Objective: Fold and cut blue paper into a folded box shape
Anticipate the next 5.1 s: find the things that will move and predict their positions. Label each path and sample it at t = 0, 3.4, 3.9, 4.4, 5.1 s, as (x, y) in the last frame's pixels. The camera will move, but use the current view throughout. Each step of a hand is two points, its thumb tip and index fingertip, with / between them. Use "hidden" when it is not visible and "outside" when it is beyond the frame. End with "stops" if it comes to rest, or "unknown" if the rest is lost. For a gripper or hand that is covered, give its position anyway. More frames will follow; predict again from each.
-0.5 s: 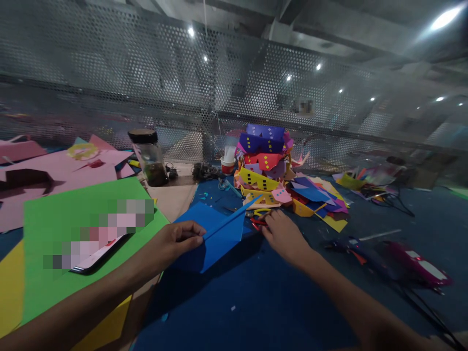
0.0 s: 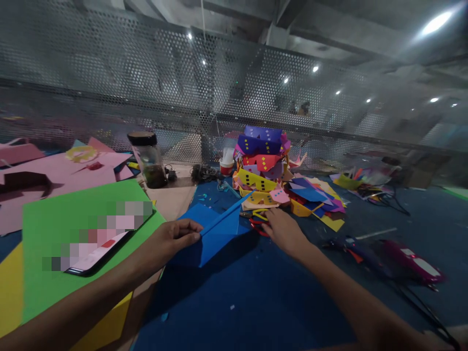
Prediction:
folded blue paper: (217, 234) hidden hidden (212, 221) (212, 221)
red and yellow scissors: (258, 221) (253, 258) stops
right hand: (264, 224)/(263, 217) (257, 272)/(266, 275) stops

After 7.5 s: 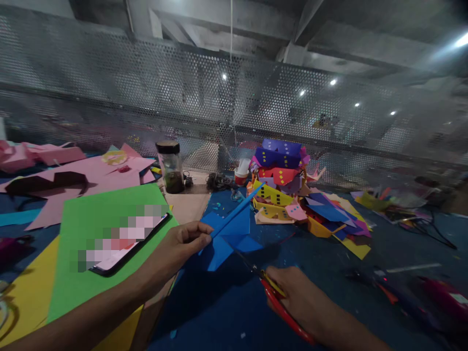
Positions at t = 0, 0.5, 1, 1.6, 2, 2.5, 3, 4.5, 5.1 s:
folded blue paper: (227, 235) (225, 235) (225, 234) (215, 228) (224, 231) hidden hidden (246, 287) (245, 283)
red and yellow scissors: (266, 279) (266, 277) (266, 276) (270, 272) (271, 249) (254, 237) (247, 235) stops
left hand: (218, 237)/(214, 237) (217, 235)/(212, 235) (216, 235)/(212, 234) (207, 224)/(204, 225) (213, 230)/(209, 232) unknown
right hand: (278, 299)/(278, 299) (273, 292)/(276, 292) (271, 288)/(274, 291) (277, 285)/(279, 288) (268, 258)/(273, 254) (249, 242)/(248, 232) (295, 272)/(290, 270) (268, 277)/(264, 271) (254, 313)/(256, 305)

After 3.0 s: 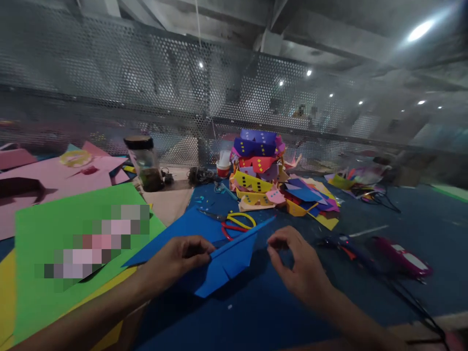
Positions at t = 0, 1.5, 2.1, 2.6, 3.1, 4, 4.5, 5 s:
right hand: (272, 247)/(269, 245) (252, 256)/(248, 252) (239, 288)/(241, 281) (241, 284)/(240, 285) (246, 278)/(242, 278) (241, 278)/(240, 281) (242, 275)/(241, 280) (243, 274)/(243, 277)

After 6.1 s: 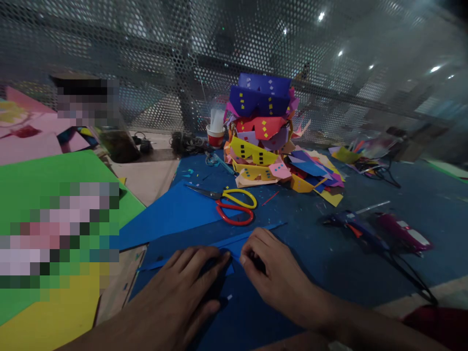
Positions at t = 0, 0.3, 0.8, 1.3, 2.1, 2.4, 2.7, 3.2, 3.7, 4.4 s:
right hand: (247, 255)/(246, 264) (247, 255)/(246, 264) (247, 256)/(245, 264) (247, 256)/(246, 265) (247, 256)/(245, 263) (259, 258)/(240, 262) (258, 265)/(238, 265) (254, 266)/(240, 265) (252, 267)/(241, 267) (250, 270)/(238, 266)

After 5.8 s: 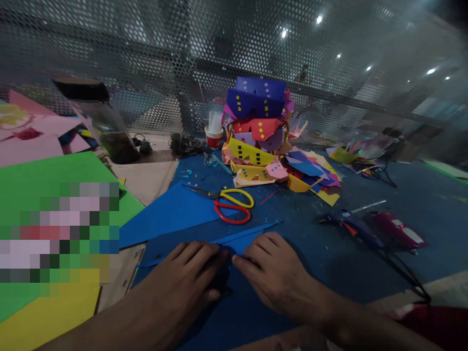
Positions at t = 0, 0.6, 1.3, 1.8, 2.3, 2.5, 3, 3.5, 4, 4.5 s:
folded blue paper: (230, 243) (231, 243) (230, 245) (229, 246) (221, 243) (223, 243) (222, 242) (223, 243) (218, 244) (216, 246)
red and yellow scissors: (223, 201) (223, 201) (221, 199) (224, 199) (254, 229) (254, 234) (252, 232) (256, 231) (246, 229) (245, 224)
left hand: (216, 285)/(232, 260) (217, 282)/(234, 263) (220, 288)/(235, 262) (220, 289)/(234, 264) (220, 287)/(239, 261) (221, 288)/(239, 261) (219, 283)/(234, 263) (218, 287)/(234, 261) (217, 290)/(230, 272) (215, 290)/(229, 273)
right hand: (245, 268)/(235, 263) (246, 274)/(238, 273) (230, 210)/(230, 202) (236, 207)/(236, 197) (239, 226)/(244, 255) (237, 232)/(243, 264) (239, 234)/(240, 263) (242, 229)/(244, 261) (231, 230)/(233, 257) (229, 226)/(232, 249)

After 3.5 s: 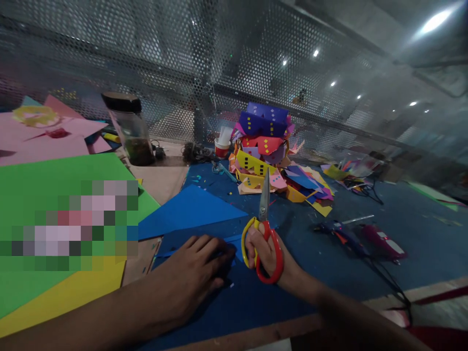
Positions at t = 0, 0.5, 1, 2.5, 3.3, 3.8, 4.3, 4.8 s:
red and yellow scissors: (262, 228) (253, 227) (252, 222) (261, 227) (259, 232) (266, 240) (258, 231) (263, 238)
left hand: (225, 278)/(239, 257) (225, 279)/(236, 266) (224, 279)/(235, 267) (221, 279)/(236, 267) (221, 280)/(234, 268) (220, 279)/(235, 267) (222, 280)/(235, 271) (219, 281)/(235, 267)
right hand: (251, 226)/(251, 255) (241, 226)/(240, 251) (239, 223)/(240, 244) (248, 226)/(248, 248) (247, 229)/(247, 255) (250, 240)/(250, 267) (242, 232)/(243, 255) (248, 237)/(247, 259)

